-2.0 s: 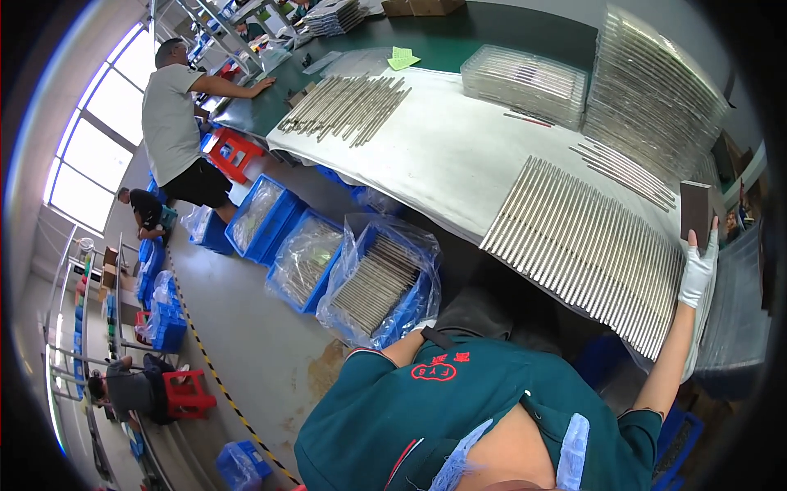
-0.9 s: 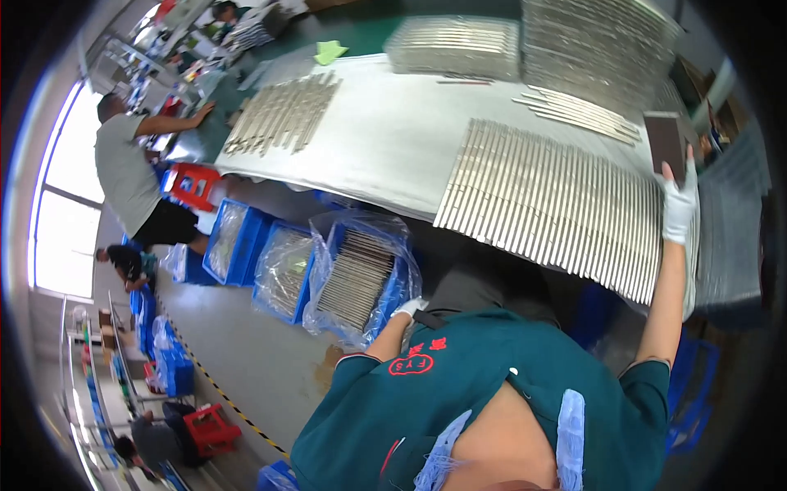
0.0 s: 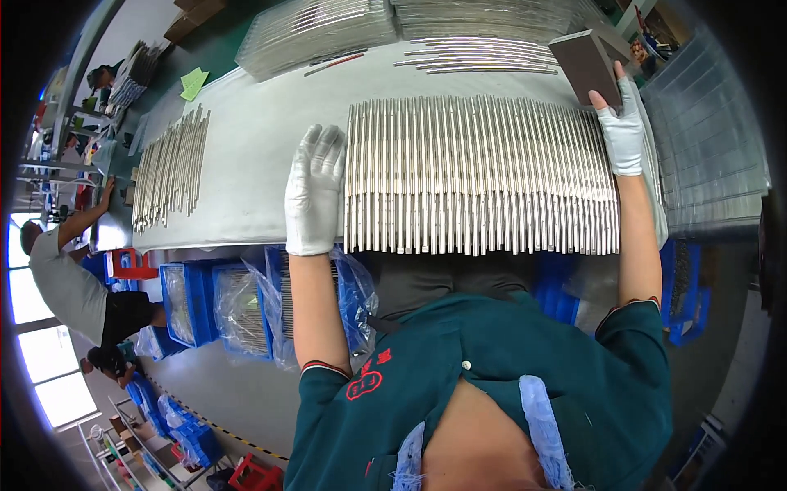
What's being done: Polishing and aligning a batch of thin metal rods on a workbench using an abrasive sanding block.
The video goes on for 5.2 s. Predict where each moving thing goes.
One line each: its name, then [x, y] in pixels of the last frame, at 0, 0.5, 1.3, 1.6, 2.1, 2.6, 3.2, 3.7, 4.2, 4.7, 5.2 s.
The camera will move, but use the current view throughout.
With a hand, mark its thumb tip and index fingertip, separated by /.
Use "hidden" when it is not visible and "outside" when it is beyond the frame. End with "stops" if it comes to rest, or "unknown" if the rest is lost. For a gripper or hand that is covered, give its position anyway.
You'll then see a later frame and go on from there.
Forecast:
brown sanding block: [587, 68] [512, 51] [466, 56] [479, 55] [547, 104] [566, 143] [505, 133] [436, 130] [390, 128] [574, 68] [600, 66]
left hand: [295, 150]/[320, 127] [322, 152]/[316, 127] [319, 149]/[321, 124] [318, 150]/[322, 126] [309, 152]/[318, 125] [300, 157]/[316, 126] [303, 153]/[320, 123] [287, 149]/[329, 122] [288, 145]/[334, 117] [288, 147]/[330, 121] [413, 114]/[396, 75]
right hand: [590, 91]/[614, 61] [545, 64]/[528, 46] [497, 49]/[470, 54] [509, 49]/[482, 53] [567, 124]/[559, 77] [590, 162]/[574, 114] [537, 150]/[512, 107] [472, 141]/[434, 101] [430, 135]/[386, 101] [583, 94]/[593, 49] [603, 89]/[623, 65]

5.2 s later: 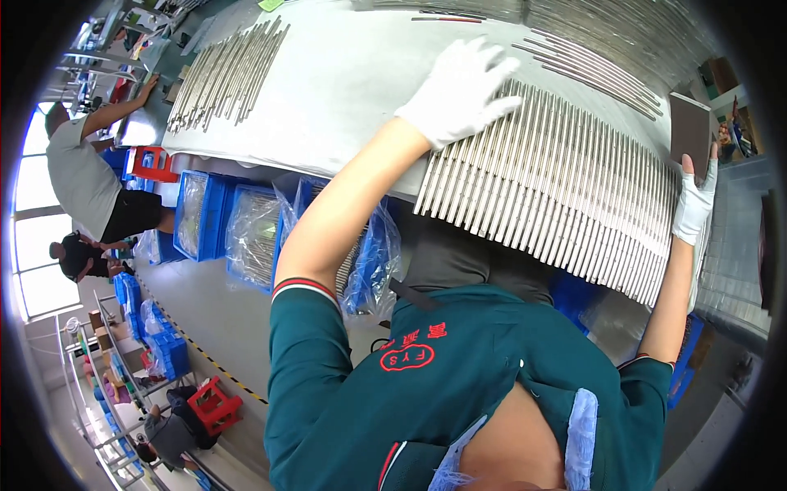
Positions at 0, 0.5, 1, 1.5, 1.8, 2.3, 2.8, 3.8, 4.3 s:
brown sanding block: [690, 133] [698, 141] [697, 138] [695, 136] [696, 138] [693, 135] [709, 145] stops
row of thin metal rods: [556, 178] [554, 175] [557, 181] [557, 190] [553, 186] [547, 186] [547, 181] [524, 187] [530, 182]
left hand: [519, 100]/[513, 56] [495, 91]/[489, 49] [522, 105]/[515, 57] [584, 146]/[593, 97] [544, 126]/[548, 77] [579, 143]/[581, 92] [523, 101]/[521, 53] [595, 169]/[601, 120] [564, 150]/[570, 104]
right hand: [685, 154]/[709, 142] [693, 162]/[713, 152] [692, 157]/[710, 149] [690, 153]/[711, 145] [691, 154]/[713, 146] [690, 152]/[712, 144] [702, 165]/[732, 166] stops

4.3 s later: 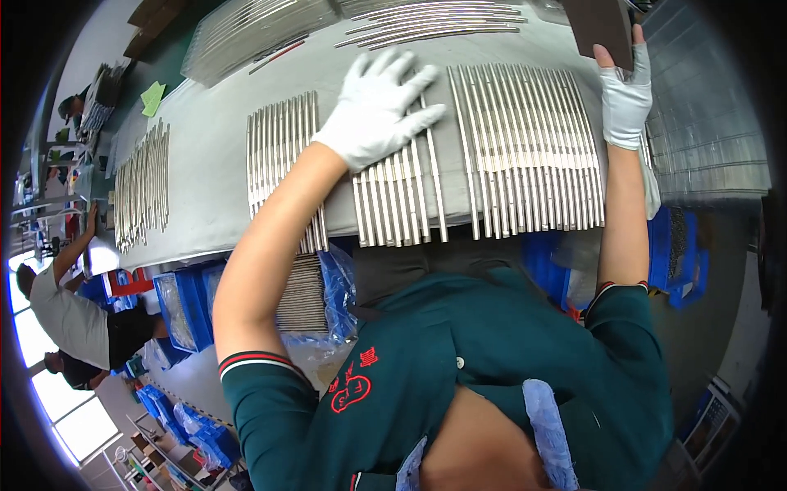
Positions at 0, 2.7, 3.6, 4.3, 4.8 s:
row of thin metal rods: [428, 160] [399, 158] [403, 156] [403, 153] [395, 156]
left hand: [438, 114]/[427, 65] [547, 270]/[561, 197] [531, 284]/[552, 195] [521, 287]/[545, 203] [503, 274]/[516, 187]

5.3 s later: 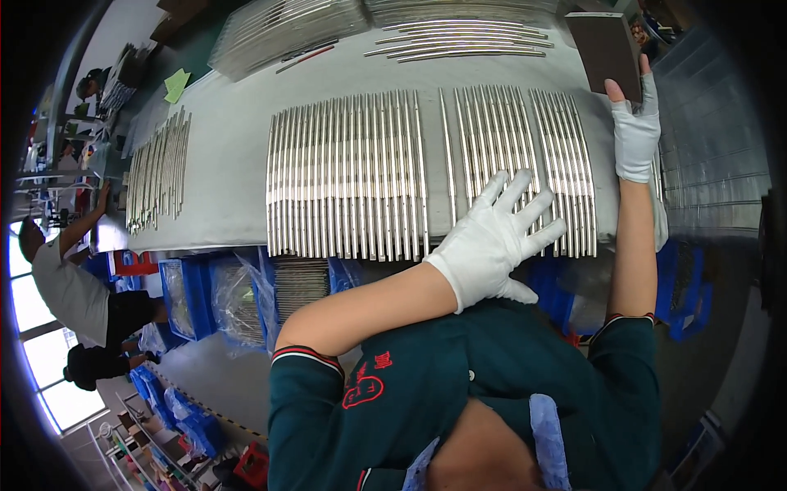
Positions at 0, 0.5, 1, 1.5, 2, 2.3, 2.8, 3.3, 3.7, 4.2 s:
row of thin metal rods: [421, 172] [416, 169] [414, 173] [417, 171] [426, 170] [427, 169] [429, 167] [430, 168] [432, 165] [440, 165]
left hand: [531, 299]/[561, 221] [486, 299]/[514, 219] [522, 303]/[561, 243] [456, 284]/[467, 206] [419, 274]/[404, 190] [397, 267]/[374, 188] [384, 264]/[340, 182] [393, 271]/[351, 186] [383, 257]/[336, 178] [367, 263]/[337, 182]

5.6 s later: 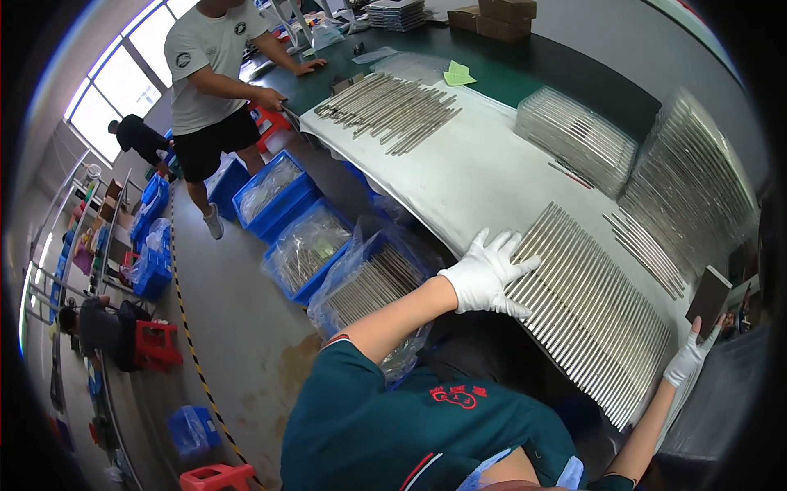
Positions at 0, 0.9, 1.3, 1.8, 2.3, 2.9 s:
brown sanding block: [708, 300] [701, 314] stops
left hand: [522, 319]/[534, 256] [524, 310]/[538, 249] [543, 350]/[568, 284] [545, 332]/[561, 266] [564, 370]/[590, 316] [559, 372]/[587, 311]

